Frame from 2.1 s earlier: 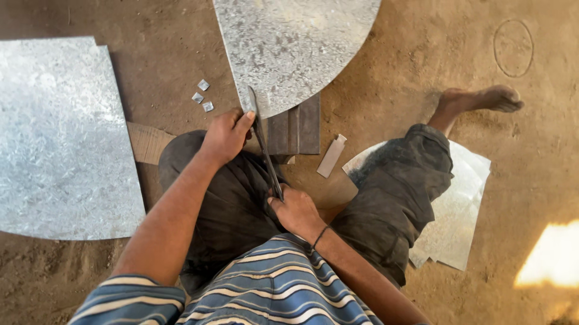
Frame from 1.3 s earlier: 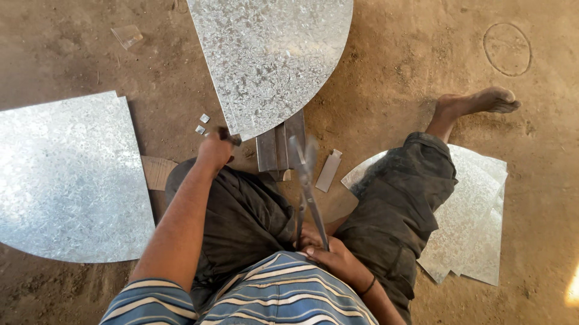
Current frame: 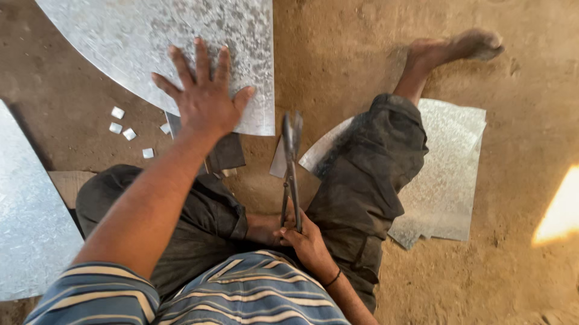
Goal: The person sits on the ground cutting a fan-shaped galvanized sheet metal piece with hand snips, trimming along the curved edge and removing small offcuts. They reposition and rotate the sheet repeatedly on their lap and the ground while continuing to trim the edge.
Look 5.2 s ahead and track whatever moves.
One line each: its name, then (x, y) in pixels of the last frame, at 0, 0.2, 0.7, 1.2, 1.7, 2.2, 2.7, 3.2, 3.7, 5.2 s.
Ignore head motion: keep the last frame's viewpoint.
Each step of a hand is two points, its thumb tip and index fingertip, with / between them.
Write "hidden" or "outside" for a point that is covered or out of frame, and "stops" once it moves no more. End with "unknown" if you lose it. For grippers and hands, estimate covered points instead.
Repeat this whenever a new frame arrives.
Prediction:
long metal hand snips: (290, 170) (277, 174) (274, 160) (276, 158) (277, 157) (274, 161) (274, 158) (274, 159) (276, 154) (279, 160)
fan-shaped galvanized sheet: (185, 41) (193, 64) (202, 76) (211, 85) (213, 87) (204, 86) (201, 78) (201, 77) (198, 72) (205, 81)
right hand: (285, 228)/(283, 212) (279, 234)/(276, 217) (274, 219)/(275, 191) (273, 213)/(278, 190) (278, 208)/(277, 196) (272, 207)/(265, 206) (272, 211)/(269, 215) (259, 211)/(266, 217) (272, 215)/(269, 217) (272, 214)/(276, 196)

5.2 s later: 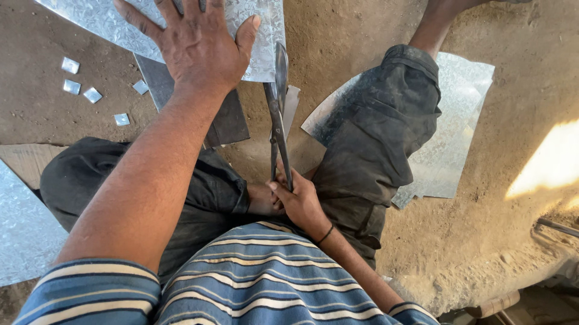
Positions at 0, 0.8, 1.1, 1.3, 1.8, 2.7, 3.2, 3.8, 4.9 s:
long metal hand snips: (278, 122) (283, 111) (284, 132) (345, 163) (381, 159) (239, 175) (204, 160) (194, 160) (194, 148)
fan-shaped galvanized sheet: (185, 20) (187, 18) outside outside outside outside outside (148, 14) (141, 35)
left hand: (253, 21)/outside (255, 23)/outside (253, 16)/outside outside (57, 65)/(16, 48) (130, 137)/(93, 106) (143, 128)/(149, 134) (137, 129)/(145, 134) (137, 129)/(145, 136)
right hand: (273, 184)/(275, 163) (269, 169)/(273, 170) (289, 201)/(277, 203) (326, 218)/(311, 208) (326, 212)/(325, 188) (274, 231)/(275, 219) (243, 216)/(240, 198) (231, 214)/(226, 180) (228, 198)/(244, 196)

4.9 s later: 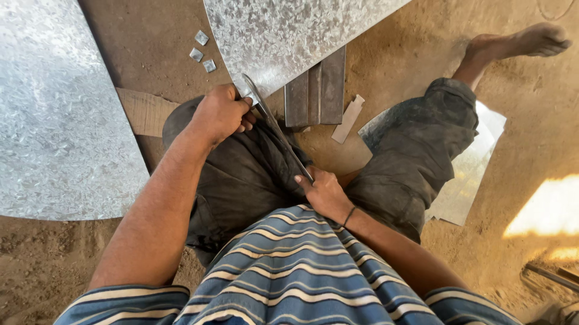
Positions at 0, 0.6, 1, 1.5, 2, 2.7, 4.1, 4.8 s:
long metal hand snips: (276, 129) (279, 123) (276, 123) (274, 123) (300, 156) (308, 161) (300, 157) (318, 166)
fan-shaped galvanized sheet: (285, 27) outside (288, 13) outside outside outside outside (6, 108)
small square metal offcut: hidden hidden hidden (245, 88) (237, 86) hidden (231, 67) (231, 67)
left hand: (251, 99)/(251, 108) (253, 99)/(250, 108) (252, 101)/(250, 111) (257, 88)/(248, 104) (247, 86)/(247, 88) (239, 3)/(230, 11) (79, 198)/(90, 187) (144, 151)/(122, 150)
right hand: (297, 178)/(307, 180) (300, 173)/(312, 180) (295, 175)/(306, 180) (294, 171)/(303, 171) (323, 201)/(329, 198) (321, 187)/(316, 183) (319, 183)/(320, 175) (471, 183)/(461, 181)

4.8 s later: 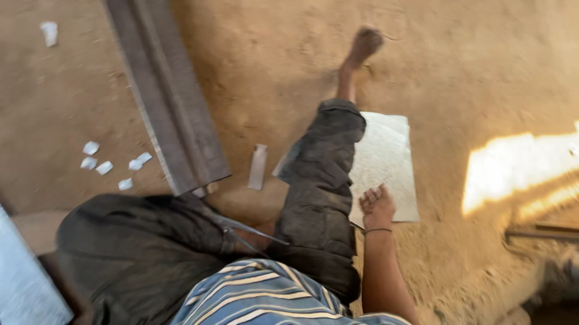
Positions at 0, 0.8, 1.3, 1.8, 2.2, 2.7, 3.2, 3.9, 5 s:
fan-shaped galvanized sheet: (375, 167) (373, 167) (411, 119) (287, 134) (134, 152) (131, 160) (125, 131) (124, 148) (145, 130)
small notched metal template strip: (258, 167) (258, 167) (258, 167) (258, 167) (258, 167) (258, 167) (268, 152) (276, 165) (282, 192)
left hand: (50, 271)/(25, 278) (140, 229)/(122, 243) (144, 229)/(126, 245) (152, 204)/(171, 174) (138, 209)/(158, 204) (227, 223)/(208, 203) (233, 177)/(208, 140) (230, 166)/(209, 137) (236, 153)/(230, 127)
right hand: (386, 184)/(381, 185) (407, 210)/(396, 205) (437, 125)/(453, 120) unknown

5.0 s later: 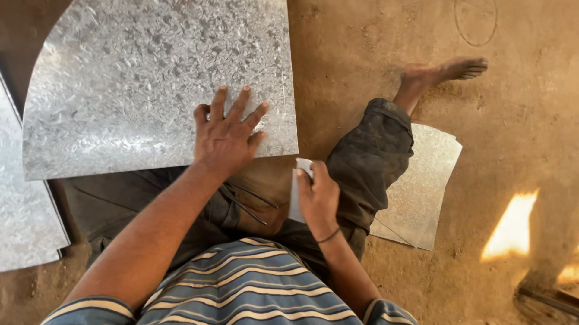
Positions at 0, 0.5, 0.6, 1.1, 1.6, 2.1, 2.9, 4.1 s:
long metal hand snips: (242, 199) (242, 199) (242, 199) (242, 199) (239, 205) (291, 208) (286, 152) (276, 140)
fan-shaped galvanized sheet: (172, 86) (175, 87) (171, 84) (171, 81) (176, 77) (147, 30) (164, 58) (170, 71)
small notched metal template strip: (299, 190) (307, 177) (341, 178) (310, 177) (301, 149) stops
left hand: (263, 135)/(264, 104) (239, 122)/(255, 107) (239, 124)/(256, 109) (228, 123)/(247, 106) (267, 139)/(252, 100) (252, 86)/(235, 42) (254, 90)/(234, 47) (254, 90)/(236, 49)
right hand: (297, 171)/(303, 168) (304, 153)/(315, 152) (332, 151)/(343, 151) (302, 153)/(312, 150) (237, 203)/(245, 185) (323, 252)/(320, 249) (284, 218)/(283, 206) (274, 202)/(272, 190)

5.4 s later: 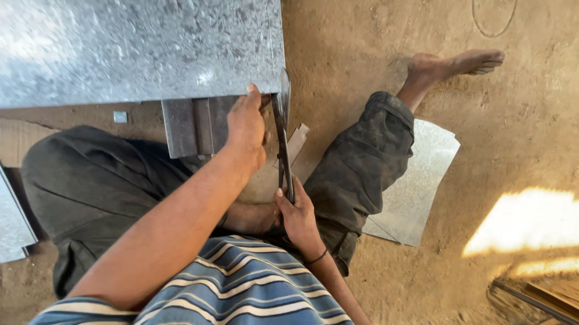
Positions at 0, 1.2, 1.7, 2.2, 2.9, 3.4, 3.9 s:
long metal hand snips: (282, 140) (278, 139) (278, 133) (276, 134) (275, 129) (275, 124) (275, 120)
fan-shaped galvanized sheet: (145, 41) (191, 65) (167, 69) stops
left hand: (253, 91)/(265, 99) (261, 95)/(269, 104) (293, 127)/(290, 143) (298, 131)/(285, 147) (294, 128)/(281, 143) (296, 116)/(287, 128) (302, 120)/(286, 133)
right hand: (278, 193)/(279, 177) (271, 194)/(279, 167) (274, 197)/(280, 182) (270, 194)/(268, 189) (267, 190)/(267, 183) (276, 188)/(271, 170) (267, 174)/(267, 169)

